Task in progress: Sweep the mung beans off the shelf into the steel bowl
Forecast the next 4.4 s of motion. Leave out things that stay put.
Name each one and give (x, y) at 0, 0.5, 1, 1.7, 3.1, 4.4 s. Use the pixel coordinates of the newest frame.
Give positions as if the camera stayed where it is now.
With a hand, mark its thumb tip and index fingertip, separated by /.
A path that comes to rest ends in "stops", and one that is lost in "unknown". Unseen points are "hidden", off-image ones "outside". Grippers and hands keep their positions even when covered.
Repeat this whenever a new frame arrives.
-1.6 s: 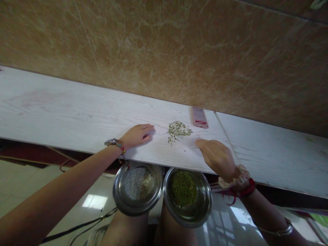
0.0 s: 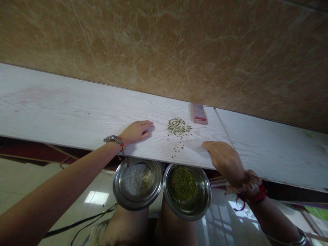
translucent plastic scraper card: (195, 145) (199, 151) (199, 151) (194, 150) (195, 149) (192, 143)
right hand: (211, 149)/(200, 146) (216, 157)/(201, 153) (217, 156)/(204, 154) (210, 154)/(201, 152) (210, 154)/(199, 152) (207, 148)/(195, 144)

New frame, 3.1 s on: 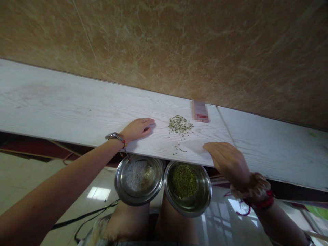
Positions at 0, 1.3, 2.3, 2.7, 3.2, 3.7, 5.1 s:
translucent plastic scraper card: (196, 146) (193, 141) (184, 150) (194, 152) (176, 133) (179, 138) (191, 151)
right hand: (212, 151)/(200, 150) (208, 145)/(197, 142) (198, 150)/(187, 151) (210, 153)/(197, 153) (186, 131)/(178, 134) (190, 136)/(181, 137) (205, 156)/(192, 153)

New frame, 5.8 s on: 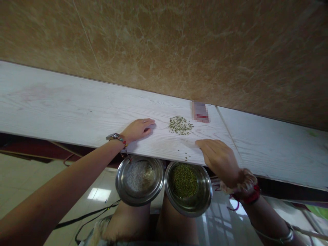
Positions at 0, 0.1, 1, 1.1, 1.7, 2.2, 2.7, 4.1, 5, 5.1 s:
translucent plastic scraper card: (191, 143) (191, 146) (194, 165) (198, 171) (191, 124) (175, 117) (178, 121) (188, 145) (191, 139) (194, 144)
left hand: (150, 130)/(154, 125) (151, 130)/(155, 125) (151, 129)/(155, 125) (151, 129)/(155, 125) (150, 129)/(155, 122) (150, 129)/(154, 121) (150, 129)/(153, 122) (154, 121)/(159, 117) (158, 127)/(160, 120) (158, 127)/(160, 120)
right hand: (204, 148)/(194, 146) (204, 149)/(194, 147) (209, 173)/(201, 174) (217, 177)/(205, 178) (201, 121)/(193, 120) (185, 118)/(177, 119) (189, 124)/(179, 122) (204, 152)/(193, 149) (204, 144)/(194, 142) (209, 150)/(197, 148)

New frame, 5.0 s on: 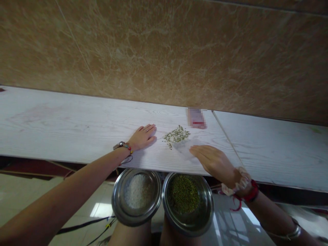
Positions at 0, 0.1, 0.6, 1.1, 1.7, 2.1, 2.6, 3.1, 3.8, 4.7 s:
translucent plastic scraper card: (185, 149) (188, 155) (189, 148) (188, 149) (191, 152) (192, 152) (199, 161) (201, 161) (193, 165) (197, 167)
right hand: (199, 154)/(188, 152) (203, 160)/(192, 158) (204, 154)/(193, 151) (206, 154)/(192, 152) (207, 160)/(194, 156) (208, 160)/(194, 156) (219, 169)/(203, 164) (221, 169)/(207, 165) (209, 172)/(200, 168) (216, 174)/(204, 170)

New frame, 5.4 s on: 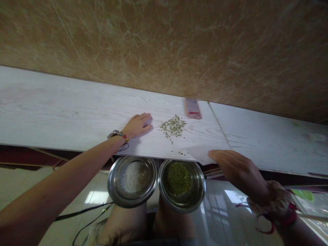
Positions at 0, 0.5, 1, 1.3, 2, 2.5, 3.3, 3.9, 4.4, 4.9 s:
translucent plastic scraper card: (200, 154) (209, 155) (202, 165) (197, 161) (195, 155) (189, 151) (195, 149) (178, 138) (180, 145) (195, 150)
right hand: (221, 161)/(208, 159) (229, 164)/(214, 156) (224, 175)/(205, 165) (218, 169)/(200, 165) (212, 162)/(200, 160) (203, 156)/(193, 155) (212, 152)/(201, 150) (192, 141)/(183, 141) (196, 147)/(185, 147) (213, 155)/(199, 153)

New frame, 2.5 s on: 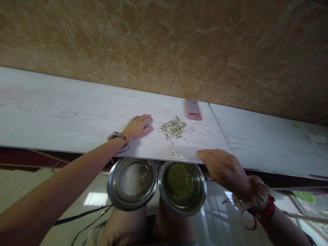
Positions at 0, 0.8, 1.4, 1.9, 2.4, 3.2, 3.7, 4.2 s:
translucent plastic scraper card: (190, 153) (196, 150) (179, 140) (181, 147) (195, 152) (194, 152) (193, 154) (190, 154)
right hand: (204, 158)/(194, 156) (212, 154)/(202, 152) (193, 143)/(183, 143) (197, 149)/(185, 149) (213, 157)/(200, 154) (213, 158)/(202, 157) (210, 160)/(199, 158) (206, 159)/(195, 158)

